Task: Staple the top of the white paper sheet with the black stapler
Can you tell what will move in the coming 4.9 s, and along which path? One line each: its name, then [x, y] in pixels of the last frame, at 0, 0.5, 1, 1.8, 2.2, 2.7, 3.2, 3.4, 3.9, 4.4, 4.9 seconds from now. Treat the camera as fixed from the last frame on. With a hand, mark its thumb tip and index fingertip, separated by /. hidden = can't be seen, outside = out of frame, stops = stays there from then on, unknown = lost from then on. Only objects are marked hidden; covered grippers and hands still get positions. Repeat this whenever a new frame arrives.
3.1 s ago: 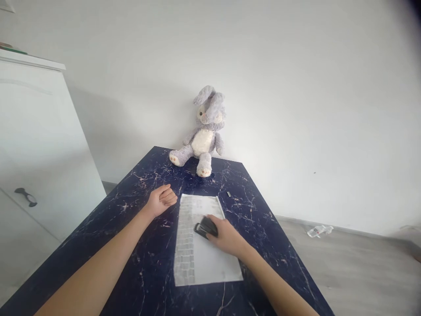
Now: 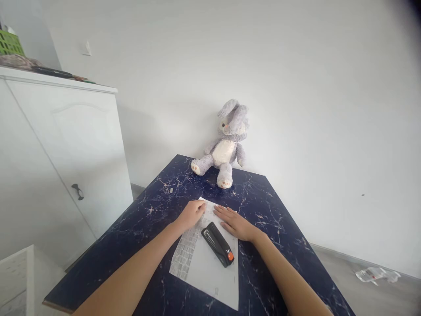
black stapler with orange button: [218, 244] [228, 233] [233, 228] [227, 229] [230, 216] [231, 220] [225, 223] [225, 221] [226, 228] stops
white paper sheet: [209, 248] [216, 238] stops
small strip of staples: [171, 190] [171, 190] [171, 190] [171, 190] [171, 190] [171, 190] [171, 190] [171, 190] [180, 190] [189, 189] [196, 196]
left hand: [207, 204]/[206, 213] [210, 217]/[216, 210] [209, 211]/[213, 205] [209, 197]/[215, 205] [214, 201]/[217, 206] [206, 195]/[204, 194] [223, 232]/[220, 230] [226, 238]/[221, 233] [178, 190]/[174, 185] [187, 191]/[190, 184] [192, 198]/[198, 195]
right hand: [222, 222]/[213, 210] [228, 250]/[225, 230] [233, 234]/[230, 227] [228, 237]/[223, 226] [238, 226]/[227, 215] [232, 226]/[231, 219] [230, 235]/[225, 222] [230, 238]/[224, 229] [266, 214]/[267, 211] [277, 211]/[273, 213] [268, 213]/[266, 216]

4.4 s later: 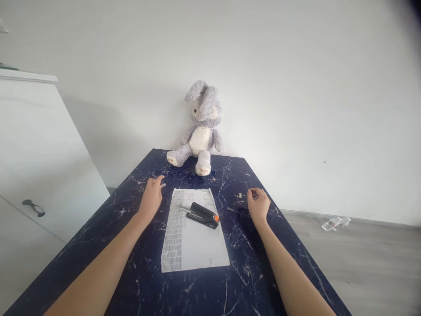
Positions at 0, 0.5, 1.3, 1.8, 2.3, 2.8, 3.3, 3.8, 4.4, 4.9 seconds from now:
black stapler with orange button: [203, 215] [203, 215] [203, 215] [203, 215] [203, 215] [203, 215] [203, 216] [204, 215] [207, 212] [229, 203]
small strip of staples: [162, 185] [170, 190] [183, 200] hidden hidden hidden hidden hidden hidden hidden
left hand: [159, 187]/[163, 180] [167, 194]/[174, 189] [185, 200]/[187, 201] [189, 210]/[190, 208] [190, 213]/[190, 210] [188, 214]/[190, 211] [175, 213]/[189, 209] [186, 216]/[192, 210] [193, 210]/[197, 202] [196, 222]/[203, 208]
right hand: [249, 191]/[247, 193] [242, 194]/[241, 197] [240, 195]/[239, 197] [239, 195]/[239, 197] [239, 195]/[238, 197] [239, 195]/[238, 197] [209, 215]/[207, 206] [208, 218]/[205, 211] [212, 212]/[210, 205] [230, 203]/[227, 198]

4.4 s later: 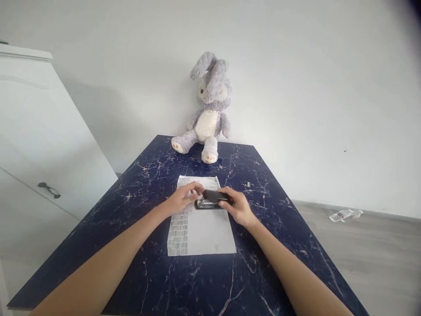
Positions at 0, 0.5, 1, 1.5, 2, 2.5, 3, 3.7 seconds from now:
black stapler with orange button: [214, 199] [237, 191] [229, 195] [232, 193] [235, 183] [200, 213] [256, 231] [256, 231]
white paper sheet: [200, 214] [200, 214] [200, 214] [200, 214] [200, 214] [200, 214] [258, 235] [178, 228]
left hand: [199, 198]/[204, 189] [202, 208]/[209, 195] [204, 215]/[212, 201] [203, 214]/[210, 203] [200, 198]/[204, 197] [170, 171]/[162, 185] [174, 177]/[164, 187] [91, 168]/[106, 183]
right hand: [219, 200]/[217, 192] [238, 192]/[235, 186] [236, 184]/[231, 176] [213, 197]/[211, 188] [234, 189]/[237, 186] [205, 219]/[202, 209] [268, 204]/[258, 197] [164, 186]/[173, 175]

